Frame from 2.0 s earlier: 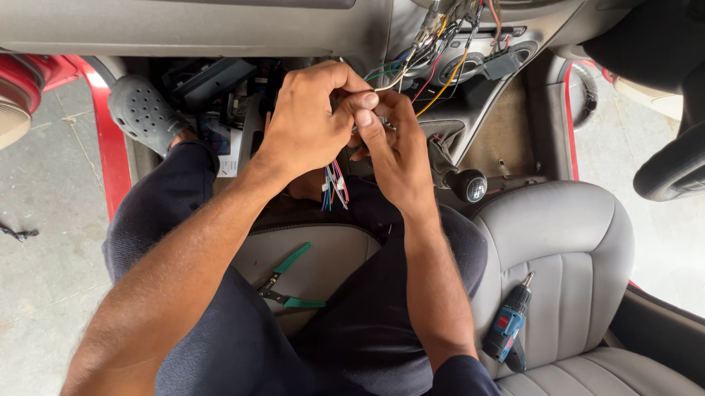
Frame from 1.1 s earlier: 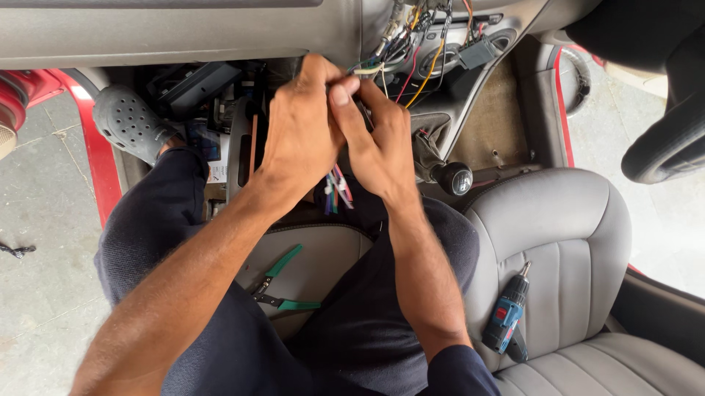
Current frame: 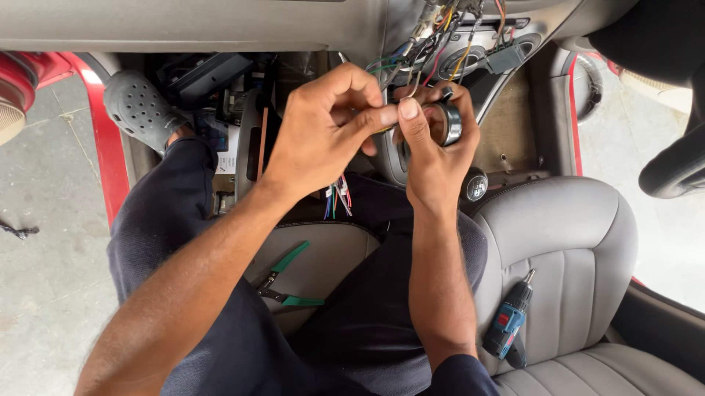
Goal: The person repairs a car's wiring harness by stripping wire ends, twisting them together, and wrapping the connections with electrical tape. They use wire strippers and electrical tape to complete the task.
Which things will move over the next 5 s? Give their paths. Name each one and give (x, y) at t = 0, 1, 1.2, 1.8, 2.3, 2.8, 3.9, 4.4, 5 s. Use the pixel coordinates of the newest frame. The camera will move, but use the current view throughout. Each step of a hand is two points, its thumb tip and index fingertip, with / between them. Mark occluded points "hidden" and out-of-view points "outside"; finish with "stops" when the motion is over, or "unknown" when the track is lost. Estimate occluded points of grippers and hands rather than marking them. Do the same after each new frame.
black electrical tape roll: (445, 123) (443, 131) (442, 131) (440, 122) (431, 127) (429, 130) (374, 91) (369, 104) (376, 101)
multicolored wiring harness: (393, 105) (386, 114) (386, 117) (379, 112) (380, 115) (382, 116) (371, 108) (371, 88) (368, 87)
left hand: (396, 110)/(378, 107) (378, 115)/(366, 96) (375, 127)/(375, 144) (360, 92)/(356, 110) (378, 120)/(371, 106) (380, 129)/(375, 120) (368, 117)/(365, 104) (359, 96)/(364, 79) (356, 91)/(356, 80)
right hand: (413, 104)/(432, 97) (404, 111)/(425, 105) (400, 109)/(422, 103) (410, 105)/(419, 102) (395, 119)/(412, 108) (391, 122)/(414, 110) (392, 109)/(371, 79) (372, 122)/(370, 117) (375, 124)/(373, 116)

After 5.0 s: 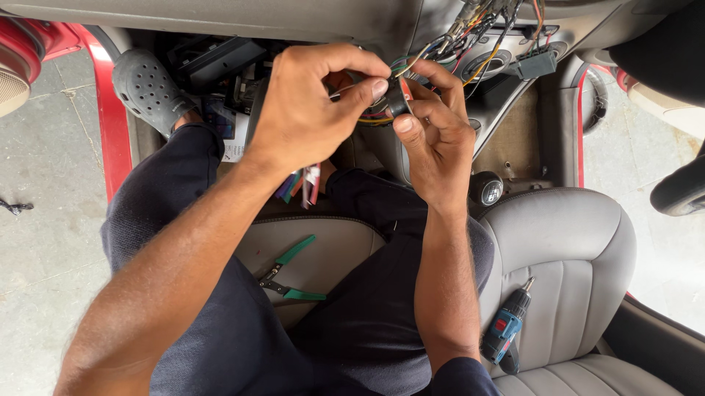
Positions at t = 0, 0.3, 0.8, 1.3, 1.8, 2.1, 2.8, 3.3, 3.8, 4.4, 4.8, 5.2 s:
black electrical tape roll: (400, 98) (408, 103) (400, 56) (410, 50) (402, 81) (409, 103) (424, 151) (389, 82) (402, 90) (398, 90) (396, 77) (413, 130)
multicolored wiring harness: (394, 82) (384, 96) (392, 106) (391, 93) (406, 93) (429, 91) (438, 88) (402, 103) (413, 99) (417, 108) (412, 101) (399, 98)
left hand: (383, 85)/(384, 74) (382, 84)/(376, 56) (379, 95)/(352, 58) (395, 96)/(378, 58) (383, 92)/(396, 37) (413, 95)/(438, 91) (427, 132)/(426, 118) (365, 58)/(347, 35) (379, 105)/(400, 63) (401, 70)/(383, 60) (372, 80)/(370, 54) (378, 131)/(385, 107)
right hand: (398, 121)/(395, 113) (424, 125)/(408, 101) (402, 96)/(425, 82) (396, 82)/(405, 70) (412, 85)/(420, 78) (425, 95)/(427, 84) (439, 97)/(439, 97) (404, 98)/(417, 83) (418, 94)/(429, 90) (417, 100)/(424, 91) (420, 95)/(430, 81) (414, 95)/(417, 92)

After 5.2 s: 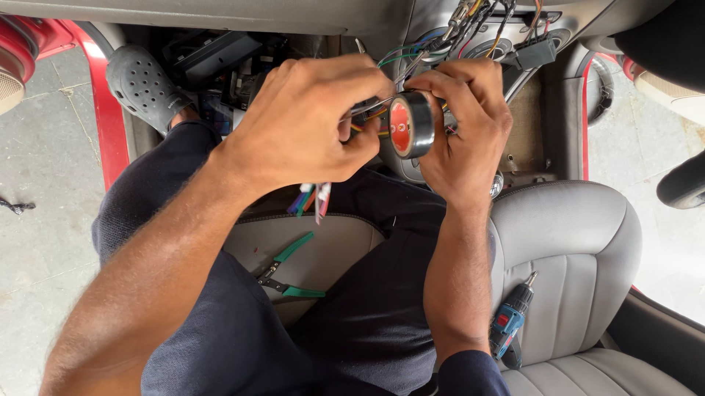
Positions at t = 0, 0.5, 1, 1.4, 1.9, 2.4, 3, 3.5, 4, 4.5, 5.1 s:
black electrical tape roll: (411, 124) (407, 80) (385, 63) hidden hidden hidden hidden hidden (468, 130) (464, 131) (459, 126)
multicolored wiring harness: (397, 91) (414, 108) (402, 88) (405, 87) (398, 87) (404, 75) (419, 63) (395, 98) (424, 96) (418, 102) (406, 112)
left hand: (375, 125)/(382, 100) (386, 78)/(371, 85) (388, 103)/(399, 71) (406, 94)/(404, 73) (400, 56)/(386, 51) (410, 70)/(384, 66) (420, 56)/(399, 55) (370, 5)/(381, 28) (431, 130)/(422, 118) (409, 124)/(408, 110) (394, 114)/(393, 118)
right hand: (412, 88)/(414, 85) (420, 92)/(416, 80) (408, 81)/(413, 70) (407, 82)/(431, 58) (378, 107)/(411, 91) (398, 85)/(466, 58) (416, 67)/(411, 93) (399, 161)/(381, 167) (442, 101)/(456, 110) (433, 105)/(449, 109) (420, 106)/(443, 96)

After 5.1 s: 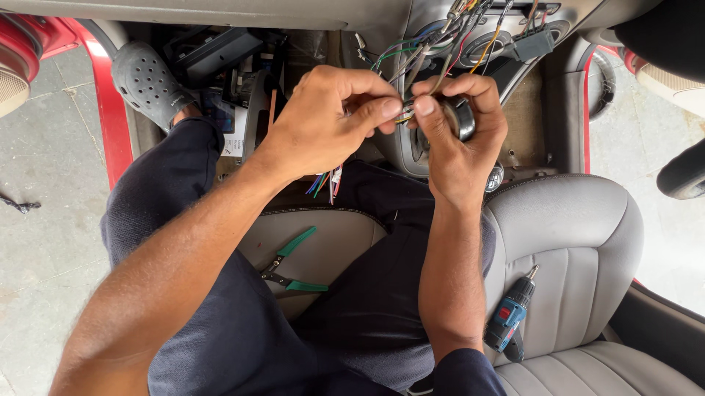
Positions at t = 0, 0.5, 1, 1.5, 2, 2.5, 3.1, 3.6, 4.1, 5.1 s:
black electrical tape roll: (457, 119) (383, 208) (336, 264) (304, 303) stops
green-handled wire strippers: (283, 268) (283, 268) (283, 268) (283, 268) (283, 268) (283, 268) (283, 268) (283, 268) (283, 268) (380, 241)
multicolored wiring harness: (405, 106) (385, 102) (397, 103) (384, 97) (407, 108) (399, 100) (386, 101) (375, 88) (376, 91) (376, 97)
left hand: (393, 107)/(392, 112) (368, 98)/(366, 70) (381, 126)/(382, 110) (361, 105)/(350, 90) (382, 146)/(394, 128) (394, 94)/(394, 70) (382, 85)/(378, 80) (366, 82)/(364, 77) unknown
right hand: (418, 99)/(441, 89) (306, 267)/(305, 233) (313, 233)/(314, 223) (334, 235)/(333, 205) (433, 90)/(412, 81) (416, 100)/(425, 80) (397, 92)/(420, 77) (493, 192)/(521, 182) (430, 250)/(439, 244) (403, 271)/(356, 206)

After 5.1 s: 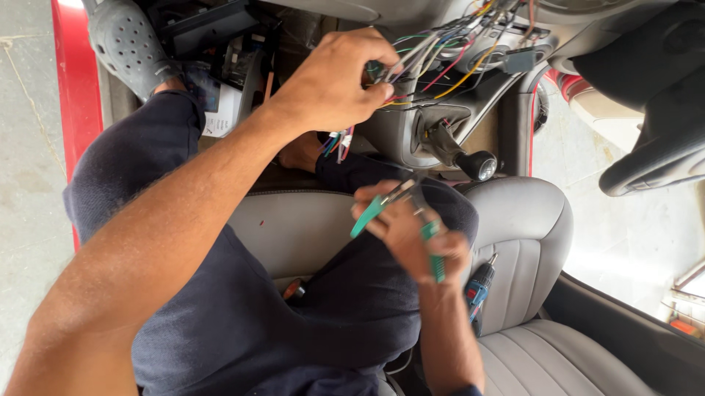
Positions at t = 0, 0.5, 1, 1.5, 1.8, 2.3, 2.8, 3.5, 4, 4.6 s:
green-handled wire strippers: (405, 216) (408, 130) (396, 131) (396, 127) (391, 137) (393, 125) (416, 127) (442, 124) (449, 136) (453, 122)
multicolored wiring harness: (399, 86) (395, 72) (396, 80) (384, 79) (386, 80) (387, 79) (388, 77) (413, 67) (431, 79) (430, 95)
left hand: (391, 91)/(393, 69) (381, 83)/(383, 70) (382, 83)/(380, 78) (379, 81)/(376, 75) (379, 86)/(374, 83) (380, 93)/(373, 91) (379, 88)/(375, 85) (402, 55)/(402, 33) (424, 64)/(448, 60) (467, 84)/(464, 72)
right hand: (423, 246)/(372, 188) (392, 144)/(388, 104) (380, 142)/(382, 112) (377, 142)/(379, 118) (375, 152)/(374, 115) (374, 139)/(377, 115) (396, 137)/(401, 101) (476, 135)/(404, 91) (410, 146)/(433, 100) (413, 119)/(443, 101)

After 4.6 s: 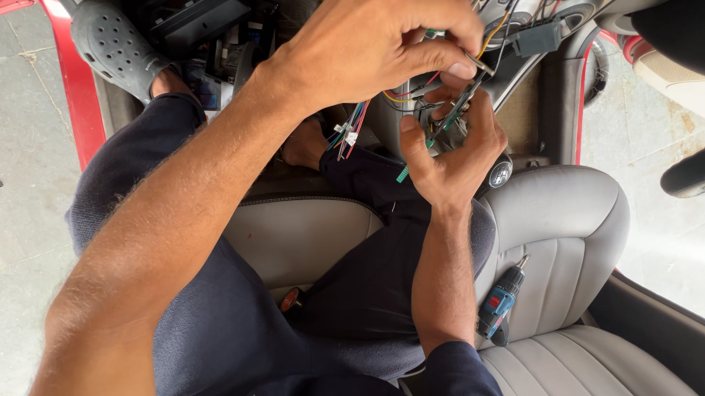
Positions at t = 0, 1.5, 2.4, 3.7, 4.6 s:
green-handled wire strippers: (451, 116) (451, 98) (452, 97) (465, 90) (460, 113)
multicolored wiring harness: (419, 84) (470, 48) (465, 47) (463, 42) (445, 59)
left hand: (465, 68)/(461, 52) (453, 65)/(457, 50) (460, 58)/(450, 55) (476, 70)/(450, 55) (448, 38)/(446, 28)
right hand: (403, 113)/(440, 88) (424, 89)/(440, 91) (445, 82)/(458, 69) (435, 88)/(443, 90) (416, 101)/(454, 76)

